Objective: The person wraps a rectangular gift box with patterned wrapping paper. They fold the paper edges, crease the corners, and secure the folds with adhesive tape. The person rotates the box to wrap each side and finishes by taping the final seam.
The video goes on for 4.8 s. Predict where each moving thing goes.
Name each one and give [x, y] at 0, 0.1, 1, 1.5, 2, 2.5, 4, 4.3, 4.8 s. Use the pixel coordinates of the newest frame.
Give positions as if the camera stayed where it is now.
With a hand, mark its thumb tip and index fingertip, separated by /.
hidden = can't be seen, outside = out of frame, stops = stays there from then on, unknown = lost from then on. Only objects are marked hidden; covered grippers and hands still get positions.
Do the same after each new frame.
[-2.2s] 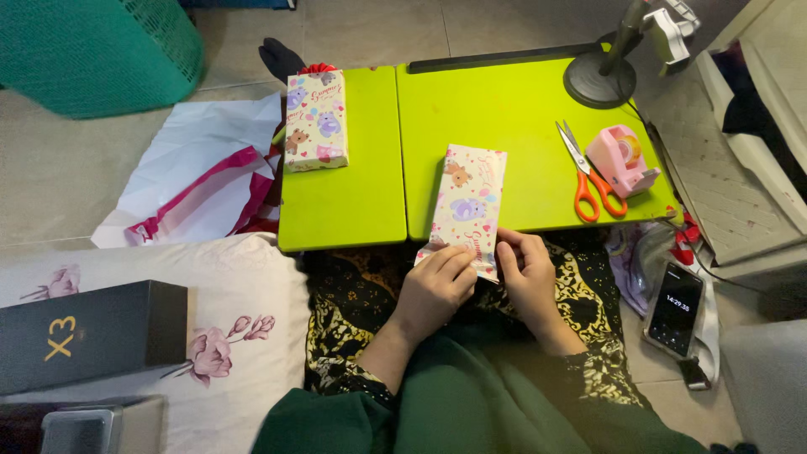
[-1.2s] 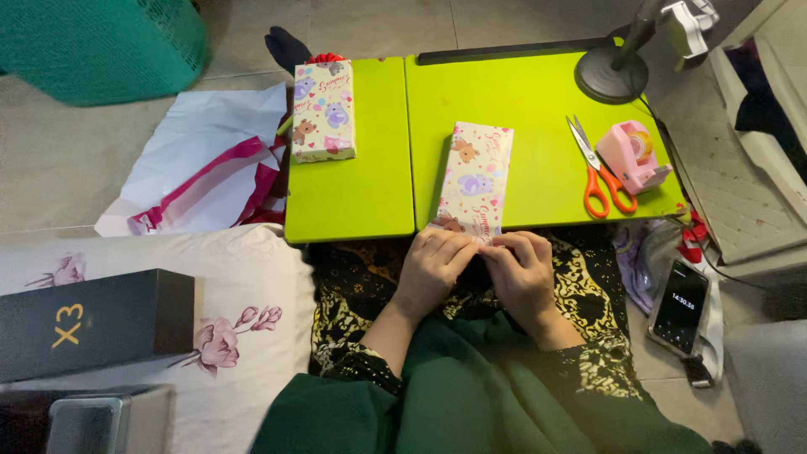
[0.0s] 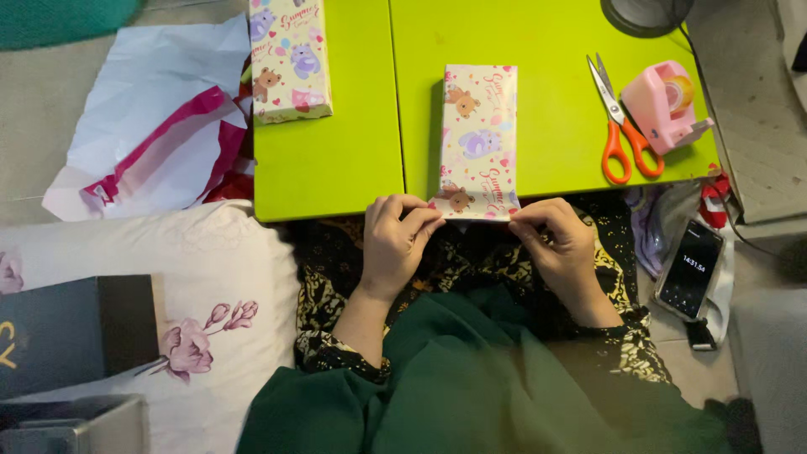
left hand: [441, 221]/[438, 213] [440, 222]/[436, 213] [441, 220]/[437, 204] [443, 200]/[434, 200] [442, 197]/[434, 201] [441, 197]/[429, 203] [441, 197]/[427, 191] stops
right hand: [514, 224]/[518, 218] [514, 225]/[519, 219] [519, 209]/[527, 205] [520, 199]/[530, 201] [514, 196]/[527, 201] [515, 195]/[532, 198] [517, 197]/[528, 193] stops

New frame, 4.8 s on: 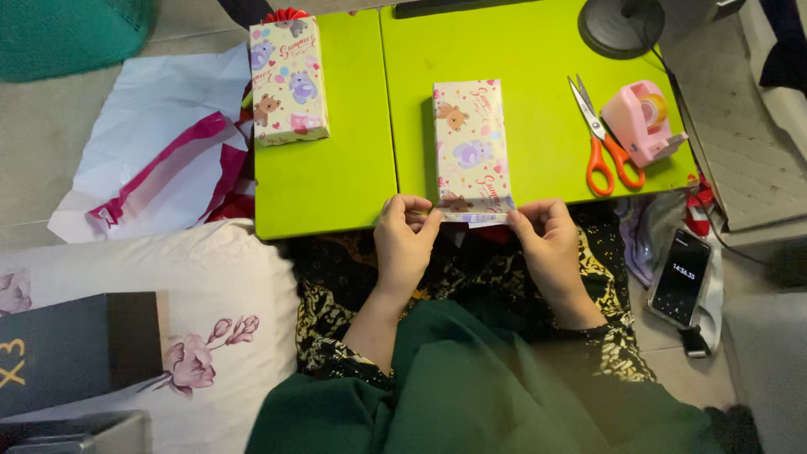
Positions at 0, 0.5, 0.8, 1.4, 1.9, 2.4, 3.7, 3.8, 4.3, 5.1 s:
box wrapped in bear-patterned paper: [472, 150] [468, 156] [466, 157] [462, 160] [463, 161] [458, 161] [468, 151] stops
left hand: [438, 213]/[425, 210] [444, 217]/[421, 198] [444, 216]/[417, 195] [464, 222]/[419, 196] [461, 224]/[420, 192] [458, 225]/[423, 197] [441, 243]/[434, 196] [442, 241]/[446, 205] [440, 235]/[439, 208] [453, 229]/[430, 200]
right hand: [513, 216]/[522, 212] [498, 226]/[490, 228] [488, 220]/[482, 222] [476, 223]/[468, 224] [474, 226]/[467, 225] [492, 223]/[489, 226] [505, 223]/[528, 200] [505, 223]/[527, 201] [509, 222]/[519, 203] [516, 217]/[514, 207]

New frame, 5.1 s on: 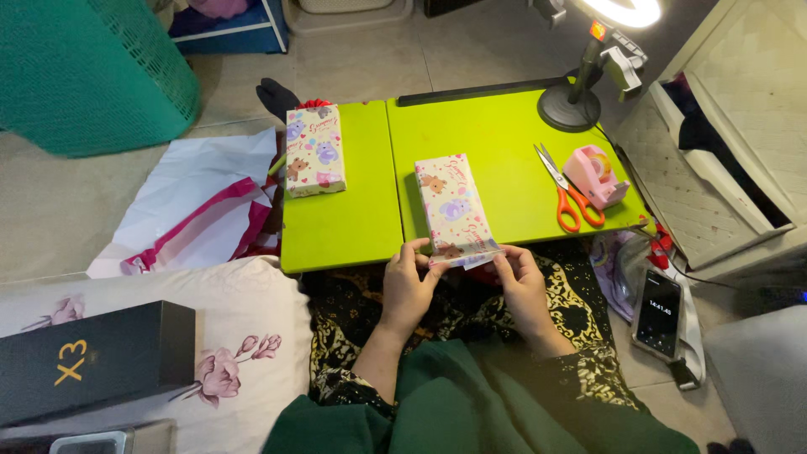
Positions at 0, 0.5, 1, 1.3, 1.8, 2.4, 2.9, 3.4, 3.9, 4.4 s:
right hand: [498, 258]/[496, 250] [492, 263]/[491, 252] [490, 264]/[490, 252] [489, 265]/[490, 251] [490, 266]/[490, 251] [483, 268]/[481, 262] [483, 269]/[480, 263] [493, 259]/[485, 260] [490, 262]/[490, 256] [478, 271]/[485, 247]

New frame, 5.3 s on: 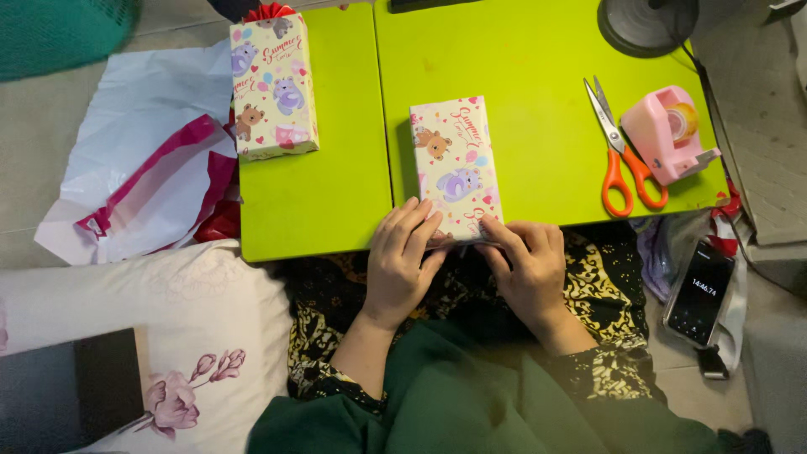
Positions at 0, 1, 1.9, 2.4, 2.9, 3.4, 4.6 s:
left hand: [443, 251]/[439, 214] [445, 255]/[444, 243] [435, 239]/[416, 216] [436, 244]/[423, 219] [436, 246]/[433, 232] stops
right hand: [484, 247]/[487, 218] [488, 252]/[487, 235] [499, 240]/[503, 222] [503, 236]/[513, 224] [504, 241]/[508, 227] [504, 240]/[506, 227] [481, 255]/[476, 245]

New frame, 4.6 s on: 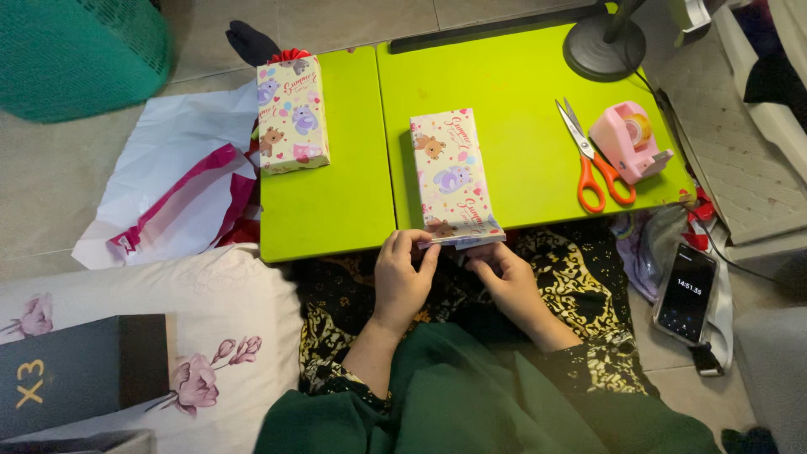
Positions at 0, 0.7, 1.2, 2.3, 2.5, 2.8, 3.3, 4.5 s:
box wrapped in bear-patterned paper: [451, 177] [450, 176] [452, 172] [459, 178] [462, 183] [463, 170] [459, 161] [457, 152]
left hand: [437, 247]/[427, 238] [436, 247]/[425, 240] [436, 250]/[425, 239] [430, 237]/[428, 232] [428, 231]/[420, 223] [428, 188]/[417, 177] [425, 136]/[415, 131] [424, 120]/[429, 109]
right hand: [475, 263]/[471, 254] [487, 251]/[495, 236] [491, 245]/[499, 223] [512, 228]/[516, 223] [518, 223]/[520, 219] [524, 173]/[527, 168] [522, 120]/[528, 117] [508, 109]/[499, 95]

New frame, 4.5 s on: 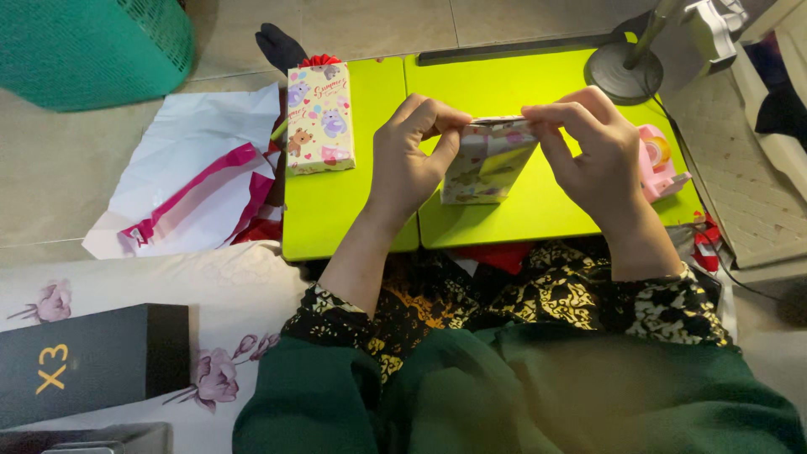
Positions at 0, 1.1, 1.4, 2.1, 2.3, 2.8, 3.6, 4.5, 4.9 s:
box wrapped in bear-patterned paper: [485, 161] [484, 168] [484, 167] [496, 210] [497, 218] [492, 212] [471, 200] [478, 207] [498, 189]
left hand: [455, 129]/[462, 118] [467, 145]/[467, 127] [467, 151]/[464, 134] [465, 231]/[451, 190] [464, 247]/[457, 212] [476, 250]/[470, 232] [468, 226]/[434, 208] [414, 232]/[415, 234] [428, 237]/[436, 218]
right hand: [538, 122]/[532, 108] [520, 144]/[529, 128] [516, 159]/[527, 129] [532, 227]/[541, 219] [529, 246]/[545, 238] [535, 234]/[535, 224] [496, 202]/[508, 211] [425, 281]/[423, 270] [466, 251]/[489, 216]

